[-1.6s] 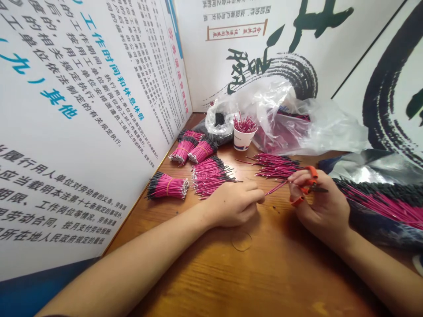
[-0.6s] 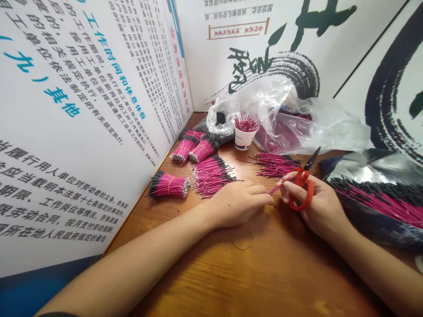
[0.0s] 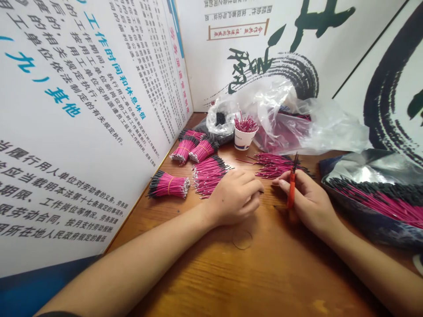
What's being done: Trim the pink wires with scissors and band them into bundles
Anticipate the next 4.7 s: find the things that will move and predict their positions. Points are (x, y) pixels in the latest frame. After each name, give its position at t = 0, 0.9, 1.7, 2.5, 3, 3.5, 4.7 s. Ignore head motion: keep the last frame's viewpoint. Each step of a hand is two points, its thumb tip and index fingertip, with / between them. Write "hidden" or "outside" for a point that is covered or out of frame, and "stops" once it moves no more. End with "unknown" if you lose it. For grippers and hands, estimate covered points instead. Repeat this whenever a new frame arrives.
orange-handled scissors: (292, 183) (271, 195) stops
small bunch of pink wires: (260, 187) (252, 175) stops
left hand: (257, 192)/(260, 194) (252, 177)/(253, 179) stops
right hand: (277, 183)/(280, 186) (267, 204)/(276, 212) stops

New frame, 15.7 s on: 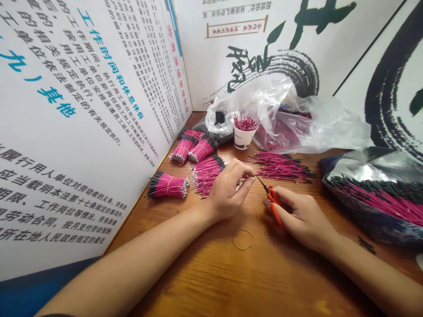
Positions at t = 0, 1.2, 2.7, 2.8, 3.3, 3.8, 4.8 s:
orange-handled scissors: (270, 194) (270, 195) (281, 180) (280, 180) (285, 179) (286, 180) (289, 181)
small bunch of pink wires: (253, 175) (253, 175) (267, 185) (267, 186) (269, 188) (270, 188) (273, 189)
left hand: (254, 178)/(254, 180) (254, 178)/(252, 181) (251, 199)/(258, 202) (250, 200)/(258, 203) (251, 199)/(258, 204) (250, 199)/(257, 203) (259, 205)/(271, 196)
right hand: (267, 202)/(276, 212) (267, 201)/(275, 212) (280, 187)/(281, 185) (280, 187)/(280, 185) (284, 187)/(292, 190) (286, 186)/(291, 190) (285, 185)/(285, 189)

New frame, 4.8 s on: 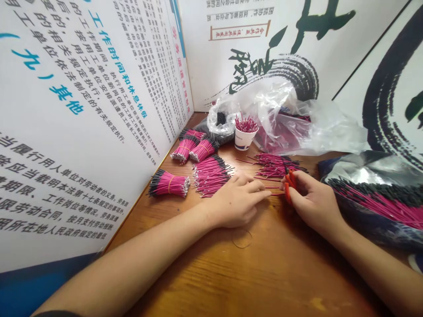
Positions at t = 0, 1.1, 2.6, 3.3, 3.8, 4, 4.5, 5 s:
orange-handled scissors: (288, 182) (289, 183) (272, 195) stops
small bunch of pink wires: (272, 189) (267, 189) (254, 177) stops
left hand: (258, 204)/(270, 196) (258, 193)/(254, 193) (257, 181)/(257, 180) (251, 177)/(256, 180) stops
right hand: (284, 186)/(284, 189) (278, 190)/(279, 188) (270, 202)/(274, 207) stops

